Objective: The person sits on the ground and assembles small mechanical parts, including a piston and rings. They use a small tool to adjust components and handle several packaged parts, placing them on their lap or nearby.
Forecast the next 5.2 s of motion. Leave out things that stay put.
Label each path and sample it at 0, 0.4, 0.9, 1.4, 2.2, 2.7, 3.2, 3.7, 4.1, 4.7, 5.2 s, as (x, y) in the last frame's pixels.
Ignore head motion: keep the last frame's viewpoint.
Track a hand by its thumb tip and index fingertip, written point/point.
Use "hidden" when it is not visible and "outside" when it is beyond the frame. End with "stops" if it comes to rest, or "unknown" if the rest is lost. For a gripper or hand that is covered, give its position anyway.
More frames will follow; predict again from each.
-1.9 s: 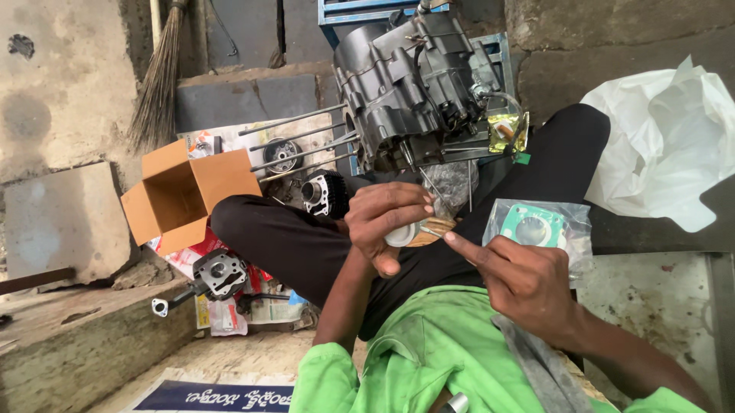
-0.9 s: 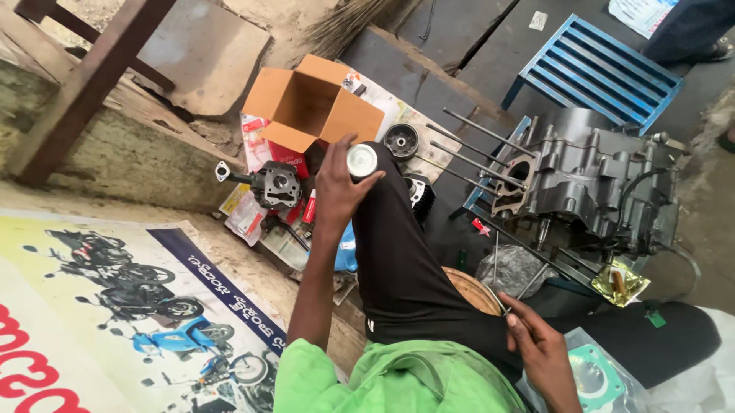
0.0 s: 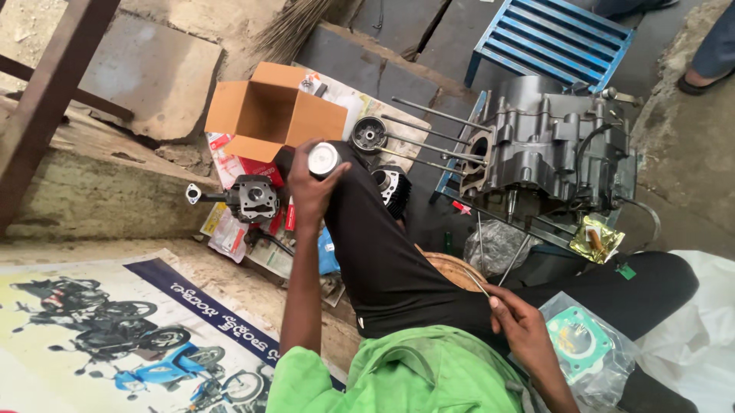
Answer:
thin metal tool: (480, 285) (476, 281) (472, 284) (463, 286) (657, 332) (626, 327) (560, 319) (568, 307) (618, 320) (634, 311) (635, 290)
clear bag with green gasket: (580, 344) (580, 344) (580, 344) (580, 344) (560, 355) (548, 345) (546, 356) (556, 359) (547, 346) (279, 163) (286, 236)
left hand: (349, 167)/(320, 142) (341, 176)/(305, 136) (346, 167)/(306, 148) (323, 184)/(259, 160) (501, 319)/(496, 304) (496, 311)/(503, 300) (494, 316)/(479, 305) (504, 310)/(498, 299) (490, 307)/(491, 303) (253, 167)/(246, 154) (282, 239)/(279, 244)
right hand: (492, 302)/(484, 288) (488, 296)/(479, 284) (484, 297)/(473, 291) (478, 304)/(464, 299) (627, 331)/(633, 328) (605, 334)/(617, 332) (568, 342)/(573, 333) (569, 334)/(585, 323) (603, 345)/(611, 344) (630, 340)/(622, 333) (634, 315)/(631, 311)

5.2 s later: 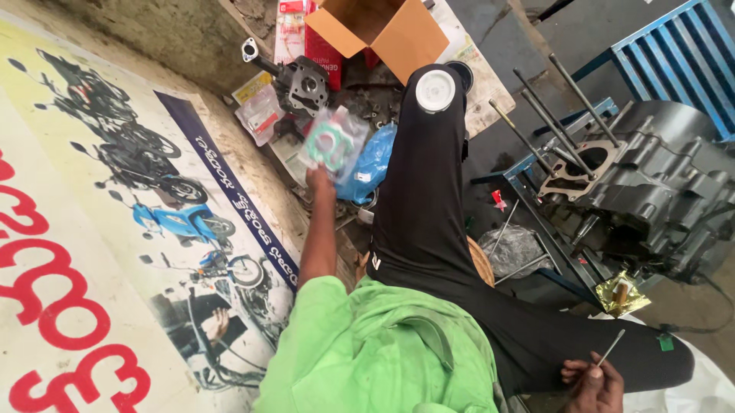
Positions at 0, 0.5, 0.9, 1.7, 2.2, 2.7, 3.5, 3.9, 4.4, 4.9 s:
thin metal tool: (611, 346) (531, 307) hidden hidden hidden hidden hidden hidden hidden hidden
clear bag with green gasket: (332, 145) (337, 172) stops
gold foil packet: (621, 295) (621, 295) (621, 295) (621, 295) (623, 301) (608, 302) (538, 304) stops
small orange-handled tool: (621, 294) hidden hidden (590, 287) hidden hidden hidden hidden hidden hidden
left hand: (317, 144)/(310, 147) (293, 101)/(269, 89) (328, 102)/(311, 76) (496, 262)/(501, 255) (496, 296)/(497, 286) (499, 299)/(498, 289) (539, 304)/(535, 296) (544, 296)/(539, 298) stops
right hand: (599, 365)/(595, 360) (544, 333)/(550, 329) (572, 291)/(585, 289) (589, 284)/(598, 294) (625, 303)/(635, 309) (604, 297)/(607, 303) (561, 313)/(557, 314) (631, 308)/(628, 307) (617, 291)/(631, 292) (608, 285)/(641, 291)

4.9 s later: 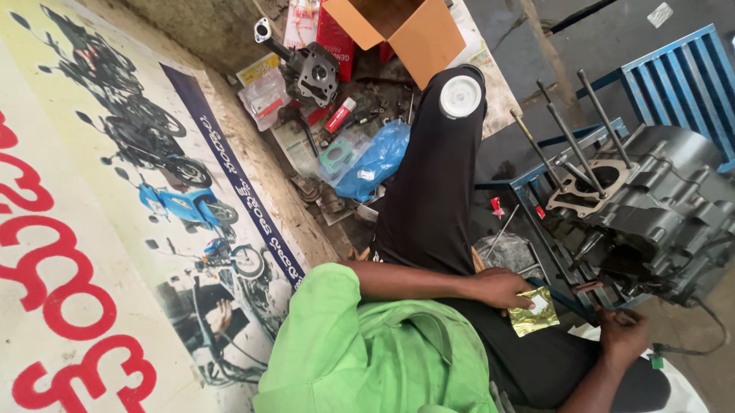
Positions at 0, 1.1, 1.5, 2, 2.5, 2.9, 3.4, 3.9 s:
gold foil packet: (532, 311) (491, 308) (515, 305) (584, 314) (603, 328) (623, 358) outside outside
left hand: (532, 308)/(534, 304) (479, 300)/(475, 299) (498, 294)/(499, 296) (560, 301)/(559, 299) (581, 301)/(598, 278) (594, 329)/(600, 325) unknown
right hand: (595, 298)/(626, 306) (588, 301)/(595, 309) (601, 309)/(607, 312) (584, 342)/(567, 326) (569, 335)/(568, 337) (582, 360)/(595, 360) outside outside

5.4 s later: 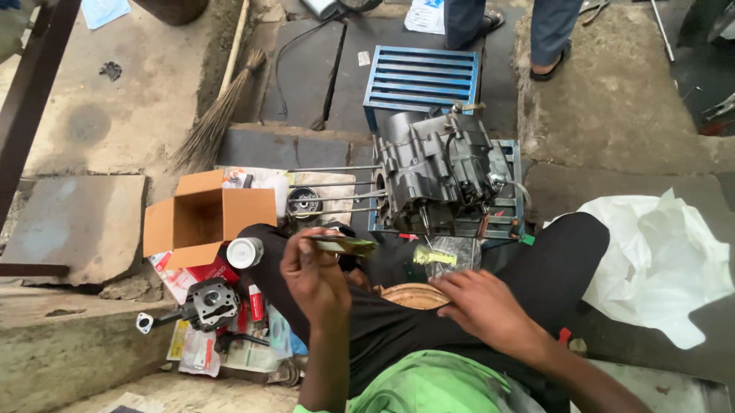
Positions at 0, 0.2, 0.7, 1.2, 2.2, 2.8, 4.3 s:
gold foil packet: (343, 244) (363, 248) (386, 256) (412, 259) (426, 214) (431, 216) (543, 297)
gold foil strip: (434, 256) (465, 261) stops
set of thin piston rings: hidden hidden hidden hidden hidden (445, 210) (594, 291)
left hand: (302, 244)/(316, 233) (326, 242)/(340, 234) (354, 242)/(367, 235) (385, 241)/(399, 238) (442, 229)/(421, 186) (436, 227)/(424, 194) (524, 293)/(524, 278)
right hand: (438, 316)/(427, 287) outside outside (518, 371)/(512, 368) (447, 225)/(449, 209) (450, 215)/(449, 202) (610, 300)/(603, 298)

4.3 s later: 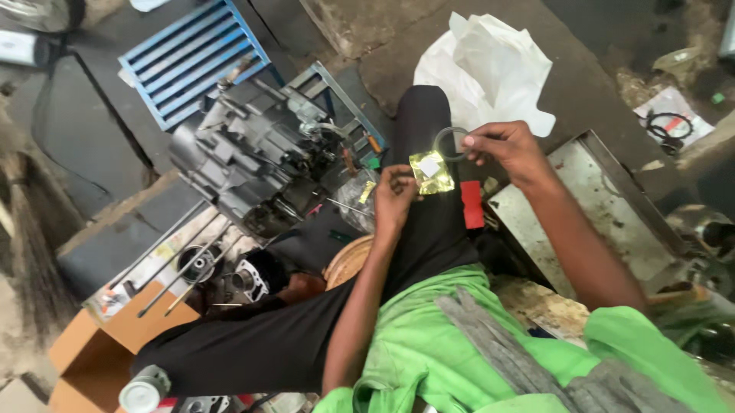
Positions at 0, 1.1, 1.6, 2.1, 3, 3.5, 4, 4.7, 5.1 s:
set of thin piston rings: (452, 143) (431, 179) (429, 182) (430, 198) stops
left hand: (415, 181)/(407, 170) (419, 184)/(409, 178) (413, 186)/(410, 184) (416, 194)/(414, 193) (416, 197)/(414, 188) (420, 194)/(416, 190) (412, 189)/(414, 189) stops
right hand: (467, 141)/(462, 142) (450, 174)/(453, 170) (449, 180)/(451, 182) (439, 181)/(447, 180) (449, 186)/(452, 186) (446, 188)/(446, 186) (450, 180)/(449, 180) (446, 183)/(448, 188) (441, 190)/(443, 189)

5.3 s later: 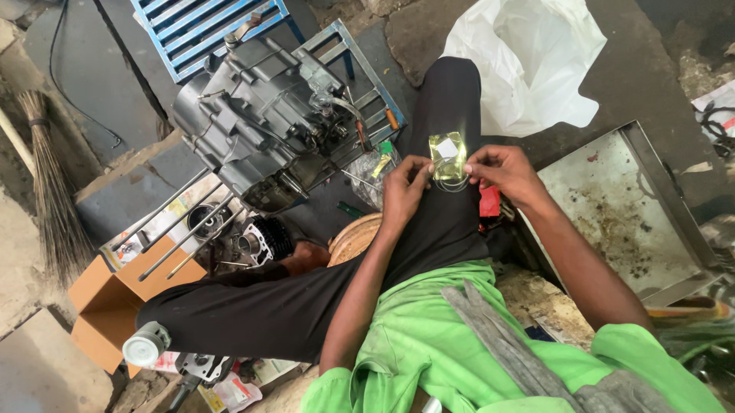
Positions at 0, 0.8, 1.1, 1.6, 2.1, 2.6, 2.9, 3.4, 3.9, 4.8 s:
single thin piston ring: hidden hidden (451, 161) (447, 163) (457, 157) (465, 155) (460, 155) (460, 152) (443, 153) (316, 175)
left hand: (431, 165)/(431, 165) (425, 160)/(428, 159) (424, 160)/(427, 160) (422, 160)/(424, 159) (423, 161)/(425, 160) (425, 162)/(427, 162) (425, 162)/(426, 162) (426, 162)/(427, 162) (413, 163)/(411, 159) (334, 194)/(313, 198)
right hand: (468, 168)/(469, 168) (461, 167)/(460, 164) (462, 166)/(460, 163) (469, 159)/(468, 146) (478, 153)/(472, 141) (483, 150)/(478, 138) (478, 151)/(474, 138) (480, 148)/(476, 135) (462, 155)/(460, 134) (350, 176)/(337, 162)

